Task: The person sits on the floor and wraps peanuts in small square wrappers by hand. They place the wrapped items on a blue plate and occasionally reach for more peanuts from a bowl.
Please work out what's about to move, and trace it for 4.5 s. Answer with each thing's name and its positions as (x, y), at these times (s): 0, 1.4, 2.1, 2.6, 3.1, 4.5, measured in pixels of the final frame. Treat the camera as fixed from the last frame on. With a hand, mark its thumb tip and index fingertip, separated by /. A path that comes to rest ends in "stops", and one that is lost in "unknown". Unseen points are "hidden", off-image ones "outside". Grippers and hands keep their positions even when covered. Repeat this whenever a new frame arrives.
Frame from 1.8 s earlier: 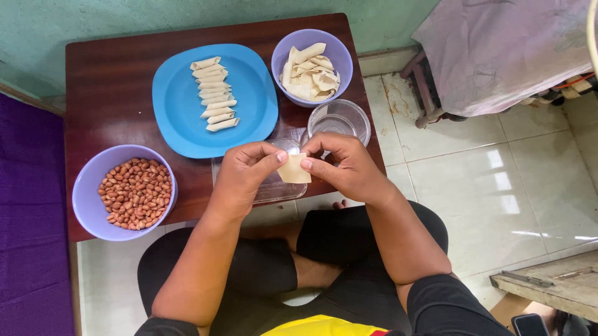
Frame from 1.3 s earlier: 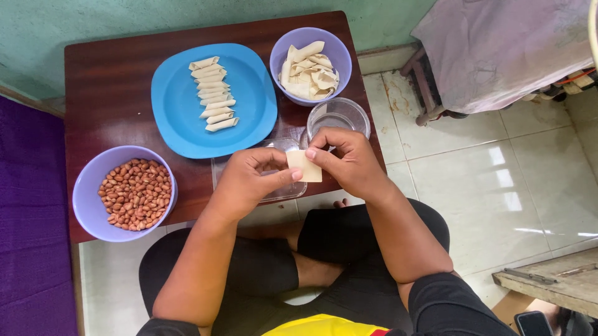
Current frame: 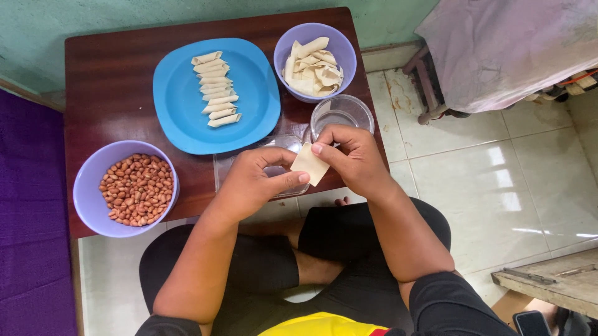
small square dough wrapper: (310, 164) (300, 156) (303, 149) (302, 157) (301, 161) (295, 155)
left hand: (307, 181)/(304, 169) (290, 159)/(292, 162) (291, 158)/(290, 157) (292, 161)/(293, 162) (288, 157)/(291, 166) (284, 154)/(286, 165)
right hand: (313, 146)/(317, 160) (318, 141)/(317, 153) (325, 135)/(317, 145) (315, 152)/(313, 161) (314, 156)/(312, 164) (311, 156)/(312, 160)

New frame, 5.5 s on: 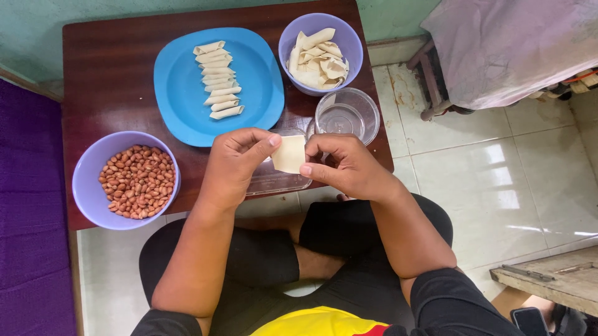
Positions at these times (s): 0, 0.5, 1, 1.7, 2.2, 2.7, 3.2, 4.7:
small square dough wrapper: (290, 154) (294, 164) (285, 164) (276, 169) (274, 165) (273, 159) (273, 158) (270, 163)
left hand: (277, 139)/(279, 146) (285, 147)/(287, 154) (279, 151)/(279, 157) (268, 157)/(271, 168) (266, 161)/(270, 160) (242, 143)/(247, 128) (239, 143)/(238, 125) (251, 155)/(252, 168)
right hand: (302, 168)/(308, 172) (303, 156)/(305, 165) (301, 160)/(301, 165) (291, 158)/(288, 166) (289, 155)/(287, 166) stops

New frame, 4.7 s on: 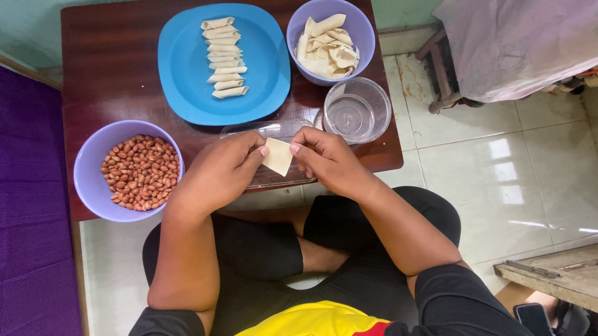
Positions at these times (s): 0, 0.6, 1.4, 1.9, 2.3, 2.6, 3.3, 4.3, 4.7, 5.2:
left hand: (258, 148)/(259, 161) (258, 150)/(260, 157) (255, 158)/(266, 141) (255, 157)/(264, 139) (257, 156)/(264, 140) (256, 157)/(263, 141) (262, 169)/(265, 145) (266, 170)/(266, 140) (264, 170)/(264, 147) (262, 167)/(265, 148)
right hand: (296, 147)/(293, 157) (297, 151)/(294, 160) (298, 154)/(297, 161) (297, 153)/(298, 158) (297, 153)/(297, 157) (297, 155)/(298, 155) (286, 171)/(282, 147) (281, 174)/(280, 145) stops

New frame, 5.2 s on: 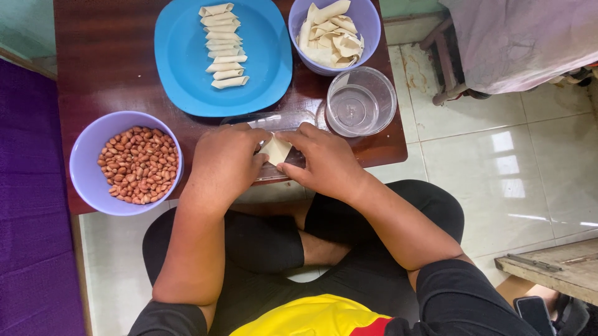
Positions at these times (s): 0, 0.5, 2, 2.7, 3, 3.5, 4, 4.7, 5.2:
left hand: (262, 162)/(265, 142) (263, 160)/(263, 140) (264, 161)/(264, 140) (263, 161)/(263, 141) (263, 161)/(263, 143) (265, 165)/(266, 149) (266, 165)/(271, 141) (113, 174)/(105, 148) (127, 181)/(134, 153)
right hand: (283, 168)/(279, 137) (283, 168)/(288, 139) (285, 164)/(294, 139) (284, 157)/(298, 135) (285, 157)/(300, 136) (290, 157)/(304, 136) (290, 153)/(294, 134) (220, 181)/(207, 171) (169, 158)/(163, 153)

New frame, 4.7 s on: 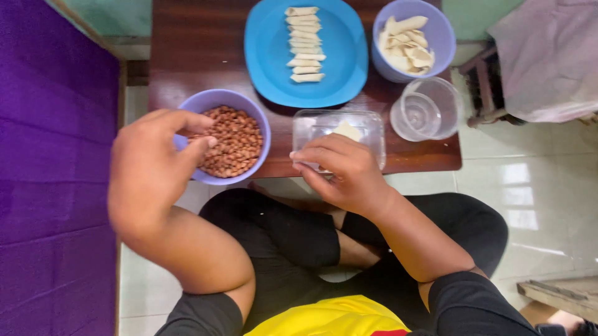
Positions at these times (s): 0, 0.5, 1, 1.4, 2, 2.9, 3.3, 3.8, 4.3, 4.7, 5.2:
left hand: (205, 146)/(203, 121) (208, 155)/(218, 130) (206, 151)/(222, 125) (201, 148)/(218, 125) (196, 152)/(216, 120) (222, 158)/(226, 145) (210, 174)/(209, 134) (219, 161)/(225, 142) (199, 170)/(202, 126) (198, 176)/(198, 125) (221, 166)/(213, 120)
right hand: (300, 167)/(296, 154) (251, 139)/(247, 134) (244, 144)/(240, 139) (242, 146)/(236, 142) (238, 144)/(239, 146) (243, 157)/(232, 150) (237, 170)/(221, 131) (247, 156)/(231, 139) (244, 172)/(223, 148) (243, 164)/(239, 164) (250, 153)/(234, 132)

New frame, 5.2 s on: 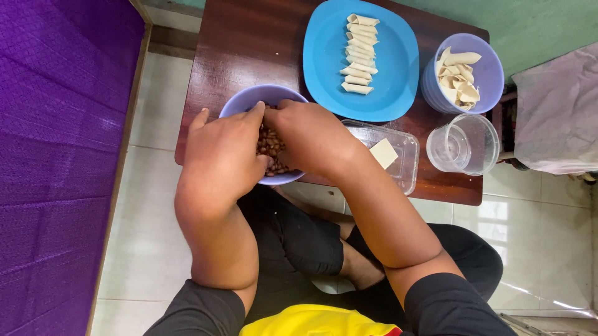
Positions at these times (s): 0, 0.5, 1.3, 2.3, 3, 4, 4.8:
left hand: (256, 157)/(257, 108) (240, 157)/(258, 104) (233, 149)/(247, 107) (252, 151)/(256, 124) (246, 142)/(257, 120) (260, 149)/(268, 116) (265, 148)/(269, 115)
right hand: (284, 149)/(272, 124) (289, 154)/(259, 131) (268, 153)/(250, 134) (285, 146)/(269, 117) (284, 143)/(272, 125) (280, 155)/(278, 109) (279, 154)/(282, 116)

